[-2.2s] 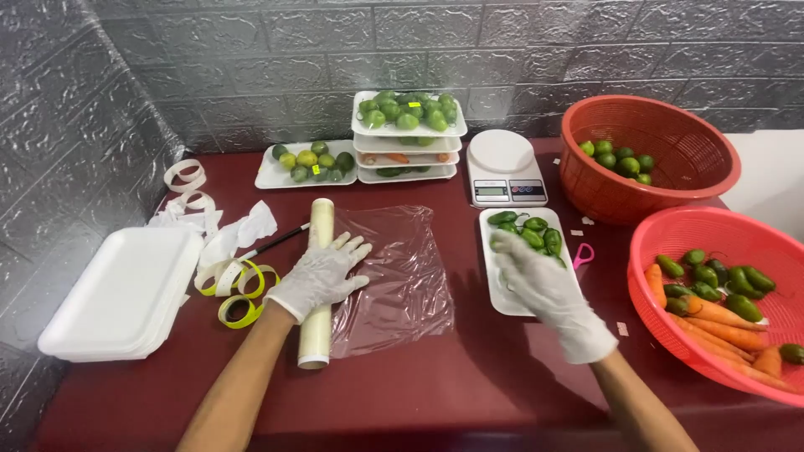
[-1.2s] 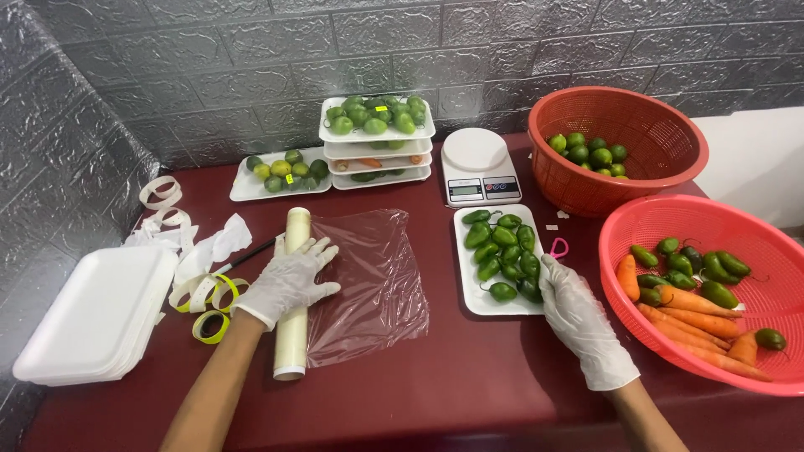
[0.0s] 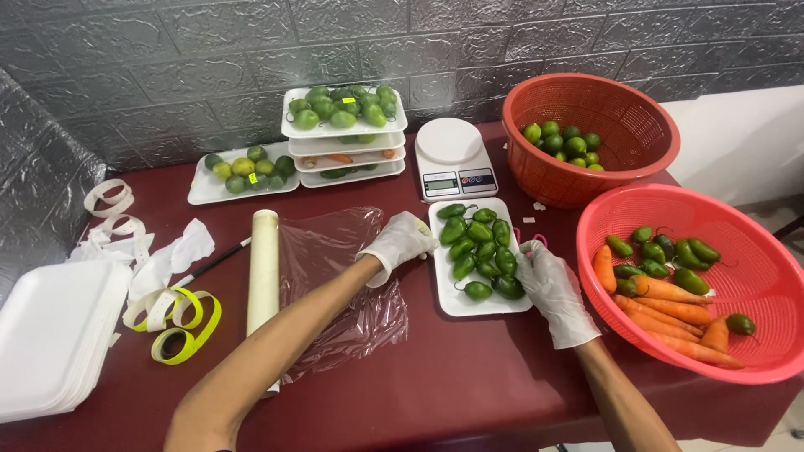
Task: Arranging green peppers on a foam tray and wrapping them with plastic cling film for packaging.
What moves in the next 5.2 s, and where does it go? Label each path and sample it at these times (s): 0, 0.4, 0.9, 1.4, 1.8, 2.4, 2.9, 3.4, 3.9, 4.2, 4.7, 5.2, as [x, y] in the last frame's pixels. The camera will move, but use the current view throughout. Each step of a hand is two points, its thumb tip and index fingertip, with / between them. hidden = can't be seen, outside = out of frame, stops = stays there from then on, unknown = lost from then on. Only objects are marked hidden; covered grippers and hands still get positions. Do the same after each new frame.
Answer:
foam tray of green peppers: [479, 256] [429, 250] [346, 268] [342, 274] stops
roll of cling film: [264, 298] [264, 298] [264, 298] [264, 298] [264, 298] [260, 301] [257, 302] [255, 302] [257, 300] [248, 296] [272, 270] [304, 271]
left hand: [437, 246]/[434, 251] [377, 242]/[374, 245] [297, 260]/[296, 259] [300, 266]/[286, 257] [296, 268]/[284, 255] [300, 248]/[287, 247] [280, 254]/[249, 251] [280, 266]/[255, 273] [276, 264]/[253, 270] [268, 260]/[254, 270] [286, 227]/[273, 237] [316, 229]/[305, 236]
right hand: [520, 258]/[517, 254] [464, 249]/[468, 246] [380, 262]/[388, 260] [375, 269]/[386, 269] [375, 270]/[385, 270] [378, 246]/[386, 247] [324, 293]/[309, 238] [314, 305]/[296, 252] [321, 321]/[296, 251] [319, 319]/[299, 252] stops

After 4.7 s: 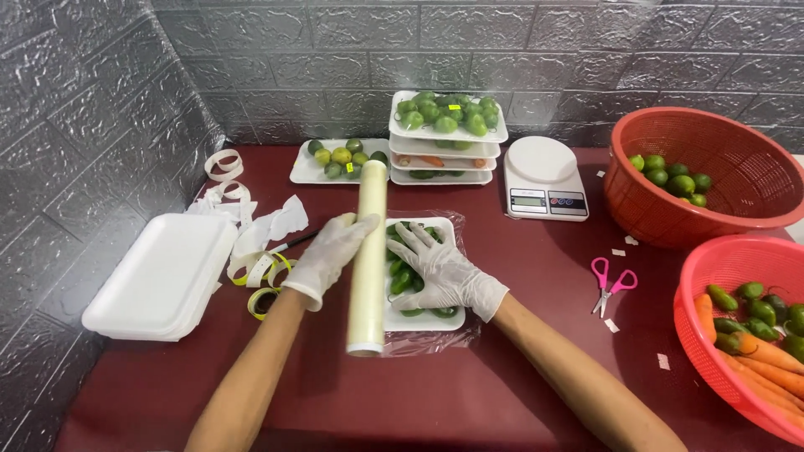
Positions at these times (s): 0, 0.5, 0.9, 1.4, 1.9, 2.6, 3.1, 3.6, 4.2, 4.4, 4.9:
roll of cling film: [369, 255] [397, 262] [403, 265] [415, 266] [427, 265] [452, 257] [482, 261] [499, 267] stops
left hand: [387, 218]/[366, 225] [413, 224]/[395, 230] [422, 227]/[399, 227] [397, 234]/[397, 234] [408, 252]/[395, 241] [411, 252]/[399, 245] [411, 253]/[400, 244] [413, 254]/[401, 243] [411, 257]/[399, 245] [411, 257]/[400, 246] [387, 208]/[392, 202]
right hand: [395, 311]/[386, 242] [398, 308]/[391, 242] [428, 234]/[429, 218] [393, 262]/[422, 245] [399, 251]/[428, 234] [424, 239]/[437, 244] [458, 234]/[464, 247] [470, 235]/[489, 236] [482, 236]/[504, 201] [478, 241]/[496, 211] [483, 243]/[500, 207]

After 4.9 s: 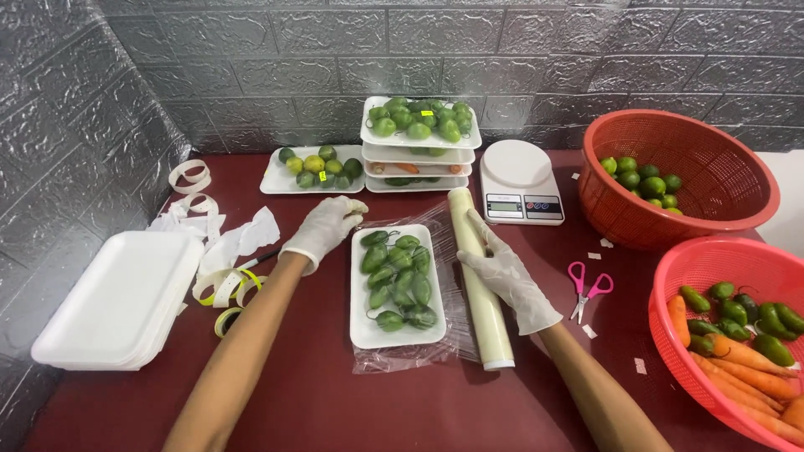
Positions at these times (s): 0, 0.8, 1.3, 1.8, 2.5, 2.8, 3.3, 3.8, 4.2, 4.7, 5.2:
left hand: [359, 216]/[364, 210] [371, 219]/[372, 214] [376, 226]/[371, 223] [368, 223]/[378, 224] [426, 210]/[436, 211] [420, 217]/[429, 214] [437, 206]/[436, 207] [441, 235]/[434, 242] [438, 247]/[429, 252] [445, 267]/[427, 273] [450, 283]/[433, 287]
right hand: [455, 250]/[472, 213] [455, 252]/[471, 214] [450, 261]/[465, 226] [450, 263]/[466, 228] [453, 259]/[465, 222] [452, 259]/[465, 225] stops

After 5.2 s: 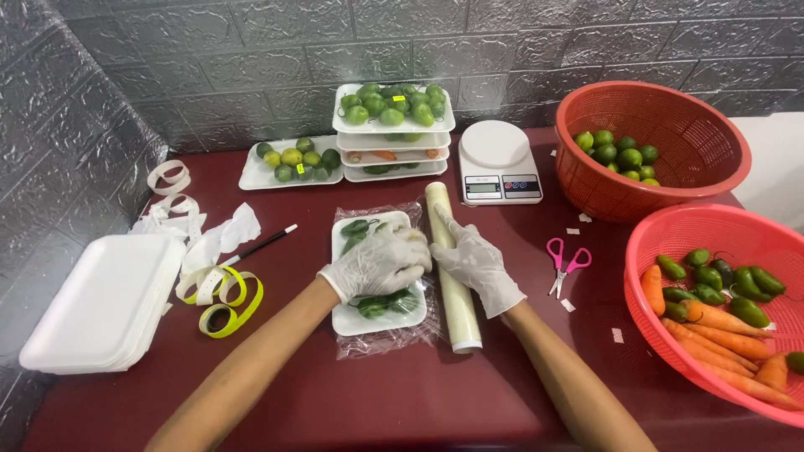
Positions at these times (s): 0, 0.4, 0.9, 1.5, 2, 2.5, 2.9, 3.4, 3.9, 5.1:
left hand: [428, 269]/[412, 274] [423, 291]/[411, 292] [426, 313]/[422, 314] [422, 358]/[447, 317] [420, 374]/[444, 325] [377, 380]/[406, 323] [381, 379]/[405, 337] [354, 389]/[379, 337] [342, 351]/[357, 308] [376, 217]/[370, 194]

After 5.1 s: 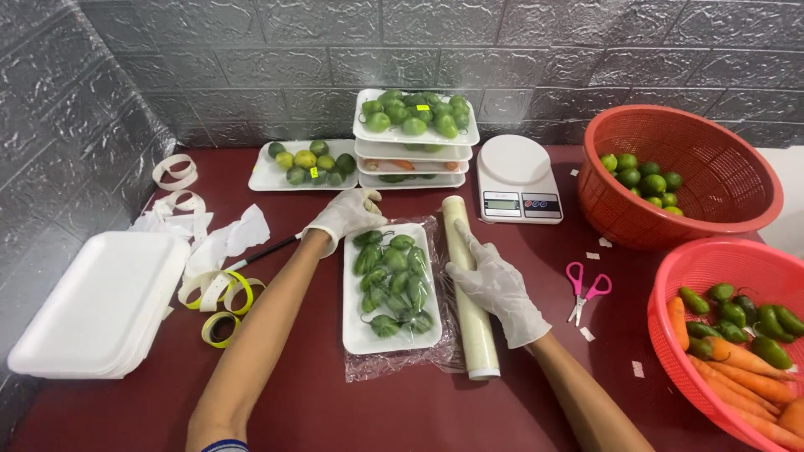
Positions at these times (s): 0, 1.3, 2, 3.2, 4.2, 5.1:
foam tray of green peppers: [389, 288] [385, 293] [391, 311] stops
roll of cling film: [467, 285] [457, 270] [444, 257] stops
pink-handled scissors: [582, 293] [582, 293] [582, 293] [566, 317] [523, 339] [505, 326]
left hand: [388, 227]/[382, 202] [344, 285]/[317, 267] [380, 265]/[378, 242] [414, 232]/[425, 220] [408, 229]/[420, 226] [408, 229]/[418, 229]
right hand: [447, 269]/[462, 230] [442, 274]/[454, 228] [467, 252]/[467, 229] [579, 323]/[582, 319] [553, 352]/[526, 330] [529, 342]/[518, 318]

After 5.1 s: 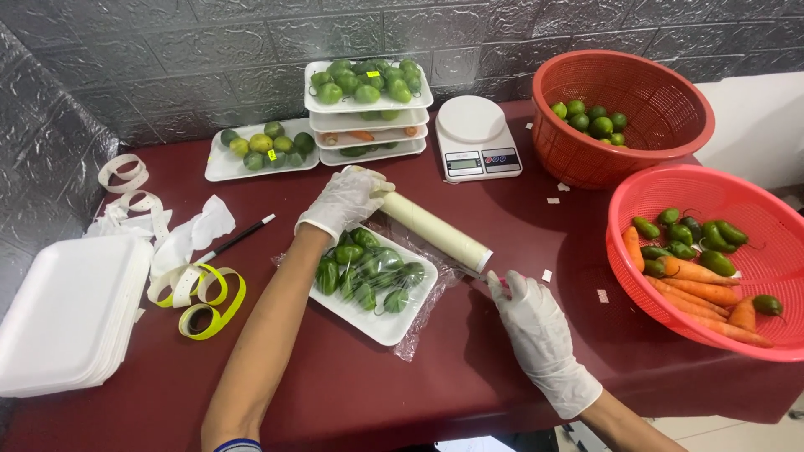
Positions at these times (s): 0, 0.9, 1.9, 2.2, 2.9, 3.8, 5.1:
pink-handled scissors: [485, 279] [472, 271] [449, 256] [441, 251] [431, 245] [417, 235] [403, 223]
left hand: [380, 200]/[390, 199] [388, 203]/[397, 192] [379, 203]/[401, 189] [376, 202]/[402, 188] [357, 197]/[386, 186] [351, 196]/[388, 191] [347, 190]/[380, 183]
right hand: [509, 289]/[496, 268] [482, 276]/[490, 269] [453, 257]/[465, 257] [450, 249]/[461, 249] [446, 247]/[449, 239] [435, 236]/[438, 233] [409, 224]/[415, 219]

